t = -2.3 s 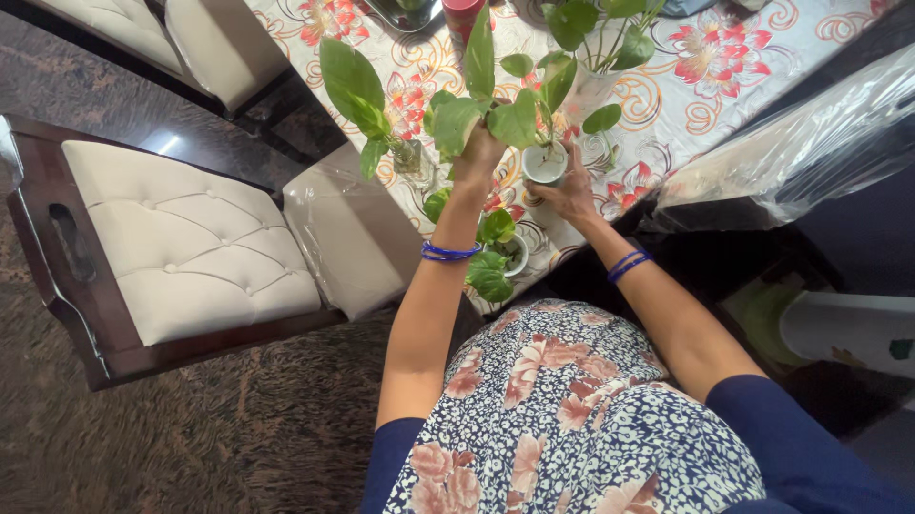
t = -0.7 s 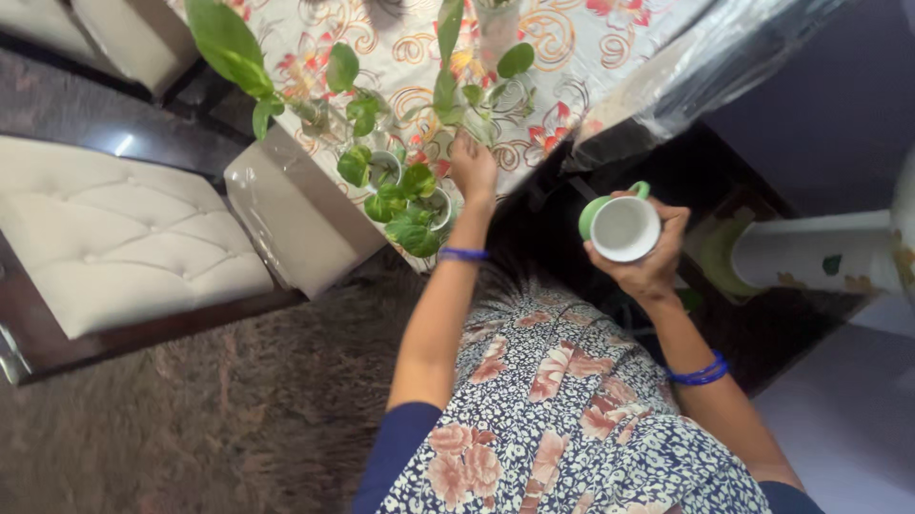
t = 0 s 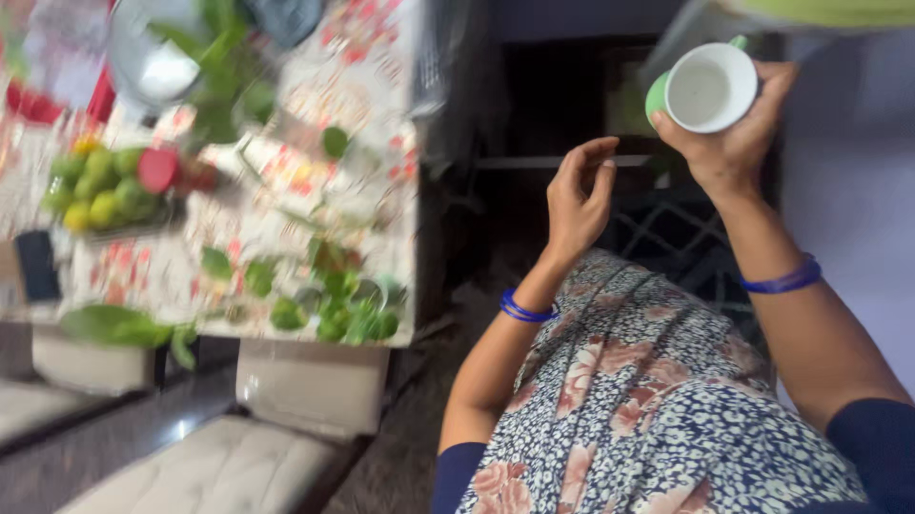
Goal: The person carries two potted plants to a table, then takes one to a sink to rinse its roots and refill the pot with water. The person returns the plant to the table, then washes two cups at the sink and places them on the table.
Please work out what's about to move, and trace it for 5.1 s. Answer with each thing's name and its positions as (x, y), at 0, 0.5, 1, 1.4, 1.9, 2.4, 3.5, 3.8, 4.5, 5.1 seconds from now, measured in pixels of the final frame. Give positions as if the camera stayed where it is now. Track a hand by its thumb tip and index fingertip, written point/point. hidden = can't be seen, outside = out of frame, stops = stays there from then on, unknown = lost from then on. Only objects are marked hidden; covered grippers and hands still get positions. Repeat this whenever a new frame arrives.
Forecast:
green mug with white interior: (706, 89) outside outside outside outside (878, 10) (867, 24) (910, 1) (901, 16) outside
left hand: (607, 162)/(607, 140) (904, 130)/outside outside outside (903, 38)/(889, 48) outside outside outside outside outside
right hand: (666, 123)/(744, 77) outside outside outside outside outside outside/(905, 5) (887, 38)/(887, 17) (904, 44)/(906, 14) outside

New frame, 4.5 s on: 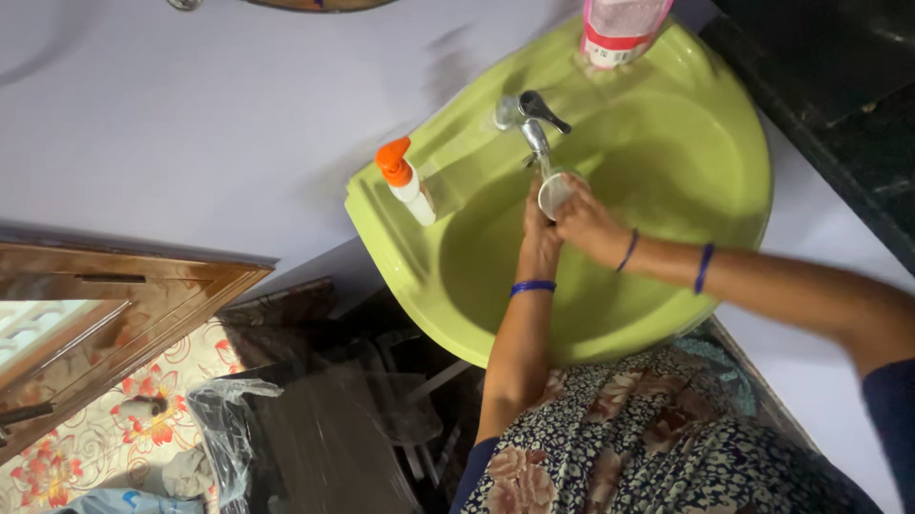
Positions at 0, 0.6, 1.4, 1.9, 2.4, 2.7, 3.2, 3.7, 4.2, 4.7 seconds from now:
green mug with white interior: (560, 197) (561, 186) (557, 197) (558, 196) (568, 208) (565, 211) (567, 213) (547, 215) (558, 193) (560, 192)
left hand: (535, 172)/(560, 170) (527, 174)/(552, 160) (524, 176)/(544, 183) (527, 184)/(554, 186) (542, 186)/(567, 180) (531, 202)/(559, 193) (559, 169)/(564, 179) (532, 172)/(558, 189) (522, 173)/(551, 173) (593, 205)/(544, 172)
right hand: (575, 225)/(557, 210) (539, 205)/(537, 189) (584, 197)/(568, 189) (545, 224)/(540, 213) (566, 240)/(555, 221) (566, 231)/(560, 227) (583, 197)/(581, 203) (550, 186)/(545, 179) (591, 158)/(590, 152) (558, 177)/(550, 170)

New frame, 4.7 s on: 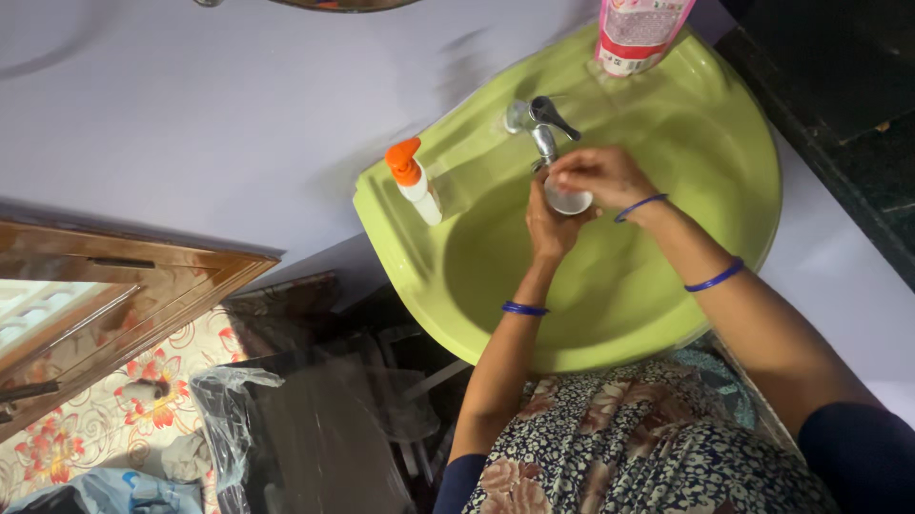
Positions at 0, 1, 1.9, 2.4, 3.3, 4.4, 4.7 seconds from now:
green mug with white interior: (568, 194) (568, 193) (591, 248) (573, 257) (571, 244) (562, 232) (546, 249)
chrome tap lever: (555, 117) (553, 120) (533, 119) stops
left hand: (600, 208)/(552, 173) (598, 204)/(548, 172) (592, 223)/(601, 225) (585, 271)/(542, 216) (590, 254)/(568, 197) (590, 244)/(534, 205) (577, 259)/(514, 226)
right hand: (566, 179)/(557, 171) (581, 110)/(585, 120) (541, 143)/(562, 158) (551, 156)/(565, 165) (624, 234)/(607, 227) (626, 229)/(609, 215) (564, 276)/(551, 223)

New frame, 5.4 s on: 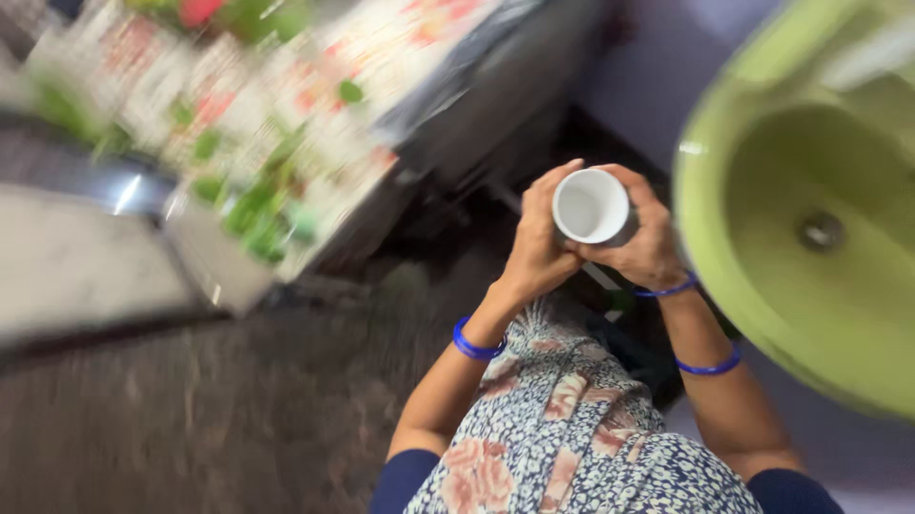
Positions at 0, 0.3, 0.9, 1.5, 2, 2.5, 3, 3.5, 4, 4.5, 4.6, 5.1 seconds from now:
green mug with white interior: (592, 207) (486, 255) (382, 290) (369, 287) (375, 280) (388, 258) (377, 261) (368, 255) (324, 295) stops
long-leaved pothos cutting: (286, 157) (286, 157) (286, 157) (286, 157) (288, 232) (332, 213) (433, 190) (437, 185) (400, 229) stops
round-leaved pothos cutting: (257, 224) (257, 224) (257, 224) (257, 224) (257, 224) (257, 224) (257, 224) (257, 224) (257, 224) (285, 340) (286, 342) (271, 344)
left hand: (574, 245)/(575, 166) (508, 269)/(481, 212) (430, 292)/(399, 259) (400, 241)/(400, 235) (408, 214)/(417, 209) (432, 205)/(446, 197) (482, 216)/(492, 201) (461, 216)/(466, 190) (309, 297)/(299, 280) (344, 342)/(328, 336) (346, 341)/(330, 333) (334, 340)/(324, 327)
right hand: (570, 244)/(595, 173) (494, 278)/(504, 211) (411, 299)/(426, 257) (398, 297)/(413, 257) (408, 294)/(415, 249) (415, 261)/(421, 237) (404, 281)/(404, 239) (394, 277)/(399, 229) (364, 306)/(358, 275) (358, 294)/(361, 278) (355, 293)/(359, 285) (346, 293)/(350, 286)

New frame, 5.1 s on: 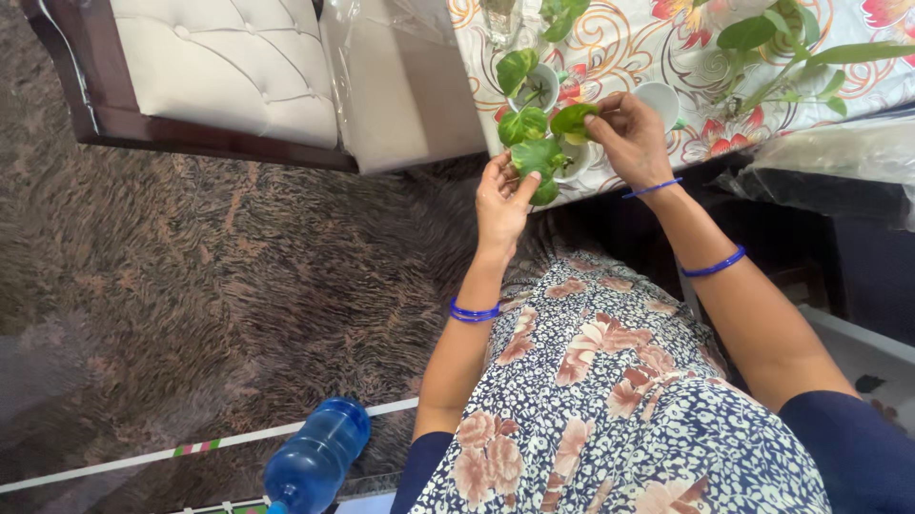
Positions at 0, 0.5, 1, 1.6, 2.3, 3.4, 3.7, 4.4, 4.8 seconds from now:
green mug with white interior: (570, 160) (570, 160) (570, 160) (570, 160) (570, 160) (570, 160) (570, 160) (557, 199) (569, 217)
round-leaved pothos cutting: (545, 146) (549, 144) (549, 146) (544, 143) (619, 91) (623, 56) (642, 54) (624, 59) (624, 59)
left hand: (536, 174)/(515, 151) (528, 161)/(522, 142) (515, 161)/(519, 146) (505, 155)/(511, 140) (577, 88)/(579, 68) (608, 38)/(606, 24) (627, 34)/outside (527, 194)/(535, 180) (527, 228)/(532, 216)
right hand: (589, 120)/(595, 113) (597, 120)/(601, 115) (599, 114)/(603, 107) (597, 115)/(601, 109) (704, 50)/(694, 45) (652, 42)/(648, 40) (666, 48)/(694, 27) (535, 221)/(587, 168) (545, 239)/(605, 197)

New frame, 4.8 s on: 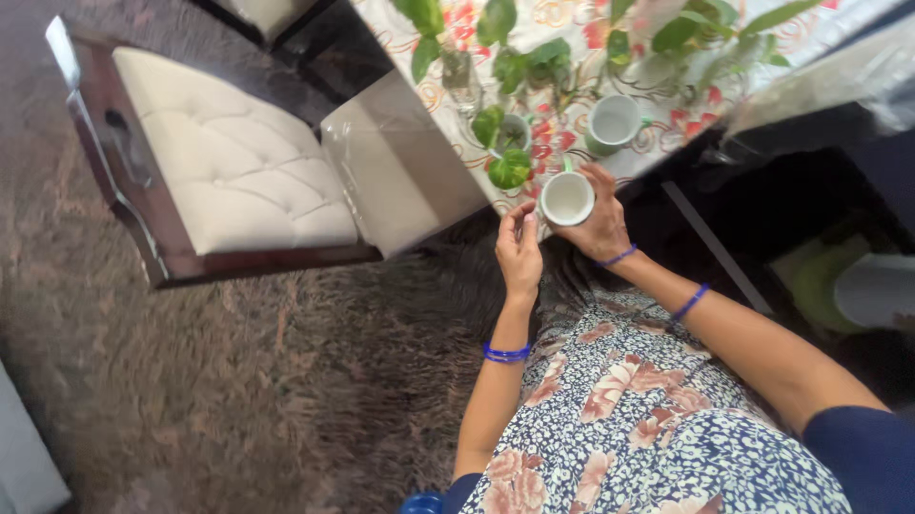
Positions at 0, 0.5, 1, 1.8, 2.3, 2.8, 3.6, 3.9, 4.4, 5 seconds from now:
green mug with white interior: (568, 198) (847, 243) outside outside outside outside outside outside outside outside
left hand: (529, 216)/(532, 205) (787, 185)/(812, 191) outside outside outside outside outside outside outside outside
right hand: (548, 220)/(588, 167) (786, 260)/(905, 216) outside outside outside outside outside outside outside outside

